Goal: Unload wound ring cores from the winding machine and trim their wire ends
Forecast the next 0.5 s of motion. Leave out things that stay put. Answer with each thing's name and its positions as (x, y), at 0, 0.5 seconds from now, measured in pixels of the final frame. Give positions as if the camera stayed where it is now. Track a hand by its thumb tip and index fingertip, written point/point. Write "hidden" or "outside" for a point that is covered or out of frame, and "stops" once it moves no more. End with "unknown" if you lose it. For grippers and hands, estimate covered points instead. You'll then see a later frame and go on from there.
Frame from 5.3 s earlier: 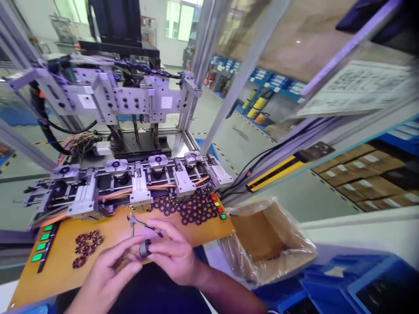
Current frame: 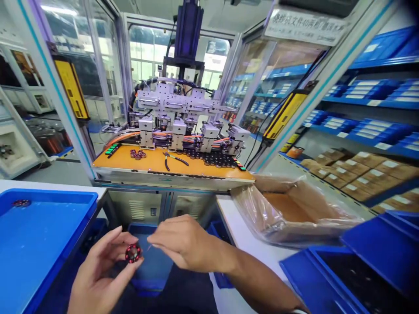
copper-wound ring core: (134, 253) (156, 230)
left hand: (134, 259)/(121, 228) (153, 238)/(144, 211)
right hand: (157, 249)/(149, 243) (179, 272)/(174, 256)

